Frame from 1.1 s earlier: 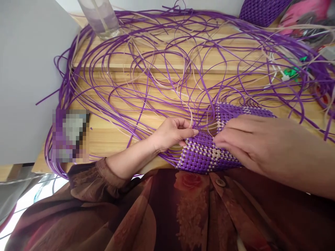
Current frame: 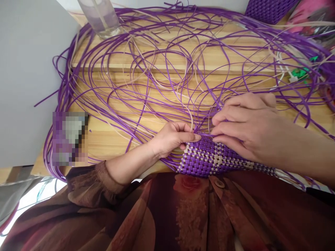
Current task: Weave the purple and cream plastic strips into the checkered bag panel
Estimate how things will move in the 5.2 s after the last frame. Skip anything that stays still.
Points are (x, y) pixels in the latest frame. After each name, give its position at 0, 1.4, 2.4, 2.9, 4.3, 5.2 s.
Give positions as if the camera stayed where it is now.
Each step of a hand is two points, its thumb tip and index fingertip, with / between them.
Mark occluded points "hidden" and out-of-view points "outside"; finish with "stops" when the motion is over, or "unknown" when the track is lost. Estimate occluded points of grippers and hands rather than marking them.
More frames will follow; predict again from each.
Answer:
purple and cream checkered woven panel: (221, 152) (228, 151) (228, 152) (227, 152) (221, 168) (232, 162)
purple plastic weaving strip: (204, 135) (200, 131) (199, 131) (197, 130) (188, 141) (168, 127)
left hand: (204, 138)/(190, 138) (207, 139)/(190, 138) (205, 140)/(190, 137) (204, 140)/(189, 138) (202, 140)/(191, 137) (202, 138)/(196, 129)
right hand: (215, 138)/(217, 140) (203, 135)/(208, 133) (202, 134)/(206, 134) (201, 132)/(205, 131) (191, 144)/(189, 148) (167, 146)/(161, 139)

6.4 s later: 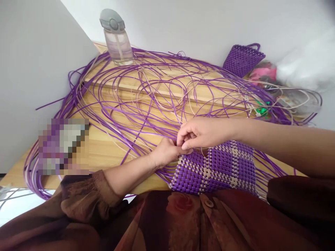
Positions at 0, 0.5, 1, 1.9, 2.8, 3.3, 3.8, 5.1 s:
purple and cream checkered woven panel: (216, 166) (215, 165) (217, 164) (217, 166) (236, 157) (237, 158) (237, 156) (236, 165)
purple plastic weaving strip: (177, 141) (175, 129) (171, 136) hidden hidden hidden hidden hidden
right hand: (186, 147)/(182, 151) (176, 134)/(180, 137) (168, 128)/(173, 127) unknown

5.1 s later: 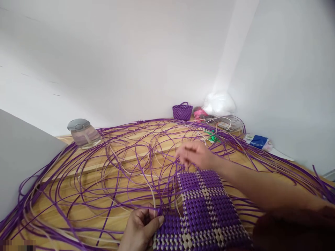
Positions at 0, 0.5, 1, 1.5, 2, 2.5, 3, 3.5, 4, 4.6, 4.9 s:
purple and cream checkered woven panel: (203, 215) (208, 225) (216, 239) outside stops
small purple woven basket: (182, 112) (182, 113) (194, 112) (205, 169) (212, 172) (232, 204) (238, 188) (233, 193) (226, 190) (221, 184) (219, 189)
right hand: (176, 153)/(176, 160) (184, 114)/(184, 110) (202, 115)/(200, 114) (222, 174)/(219, 174) (237, 180)/(231, 173) (234, 165)/(234, 157) (249, 154)/(246, 158) (250, 156)/(241, 164) (242, 160)/(231, 162) (237, 171)/(229, 165) (233, 191)/(230, 187)

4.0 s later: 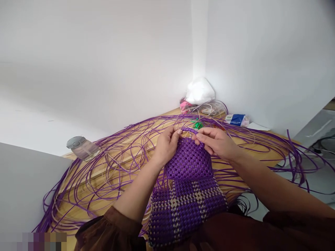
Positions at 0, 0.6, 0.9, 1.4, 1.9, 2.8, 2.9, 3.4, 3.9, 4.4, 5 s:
small purple woven basket: (189, 160) (186, 158) (184, 162) (185, 165) (186, 166) (174, 162) (175, 163) (181, 160) (180, 159) (176, 151) (171, 144)
left hand: (181, 130)/(181, 136) (180, 139)/(180, 140) (190, 165)/(185, 157) (192, 180)/(182, 171) (184, 168)/(178, 149) (174, 151)/(170, 141) (172, 158)/(175, 144) (181, 163)/(169, 137) (177, 161)/(172, 145) (168, 146)/(167, 138) (164, 138)/(161, 134)
right hand: (195, 135)/(193, 140) (196, 145)/(193, 142) (196, 160)/(194, 158) (189, 153)/(183, 149) (189, 157)/(182, 154) (180, 171)/(174, 149) (182, 168)/(173, 150) (184, 148)/(172, 143) (184, 152)/(176, 137) (182, 140)/(183, 133) (177, 134)/(178, 130)

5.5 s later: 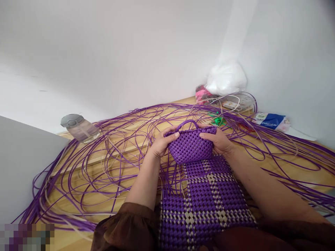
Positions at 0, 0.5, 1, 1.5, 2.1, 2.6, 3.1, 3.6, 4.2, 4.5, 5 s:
small purple woven basket: (191, 146) (192, 148) (193, 143) (192, 141) (193, 142) (193, 140) (190, 126) (192, 126) (187, 126) (185, 123) (188, 129)
left hand: (180, 133)/(179, 128) (180, 125)/(180, 133) (180, 134)/(178, 121) (185, 138)/(180, 130) (185, 140)/(181, 131) (186, 140)/(178, 126) (189, 142)/(195, 139) (185, 132)/(168, 121) (175, 126)/(170, 126) (184, 132)/(166, 125) (176, 130)/(165, 122)
right hand: (199, 135)/(196, 126) (199, 140)/(194, 130) (203, 130)/(200, 124) (204, 128)/(204, 127) (205, 126)/(206, 129) (205, 126)/(206, 127) (207, 124)/(198, 123) (204, 134)/(207, 119) (195, 136)/(199, 132) (195, 133)/(199, 134) (200, 131)/(197, 132)

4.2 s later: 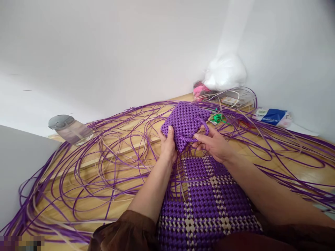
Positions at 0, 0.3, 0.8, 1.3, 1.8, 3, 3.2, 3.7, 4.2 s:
small purple woven basket: (185, 124) (183, 122) (187, 127) (186, 128) (188, 126) (181, 141) (183, 142) (187, 152) (184, 151)
left hand: (172, 125)/(167, 125) (182, 131)/(163, 124) (174, 129)/(161, 121) (198, 146)/(197, 143) (189, 147)/(186, 145) (168, 122)/(172, 130) (167, 123)/(173, 131) (175, 126)/(175, 133) (175, 125)/(174, 133)
right hand: (194, 135)/(198, 131) (194, 132)/(199, 132) (199, 129)/(196, 130) (201, 127)/(199, 130) (198, 128)/(197, 132) (182, 122)/(170, 110) (182, 121)/(174, 114) (179, 126)/(181, 128) (184, 126)/(179, 122)

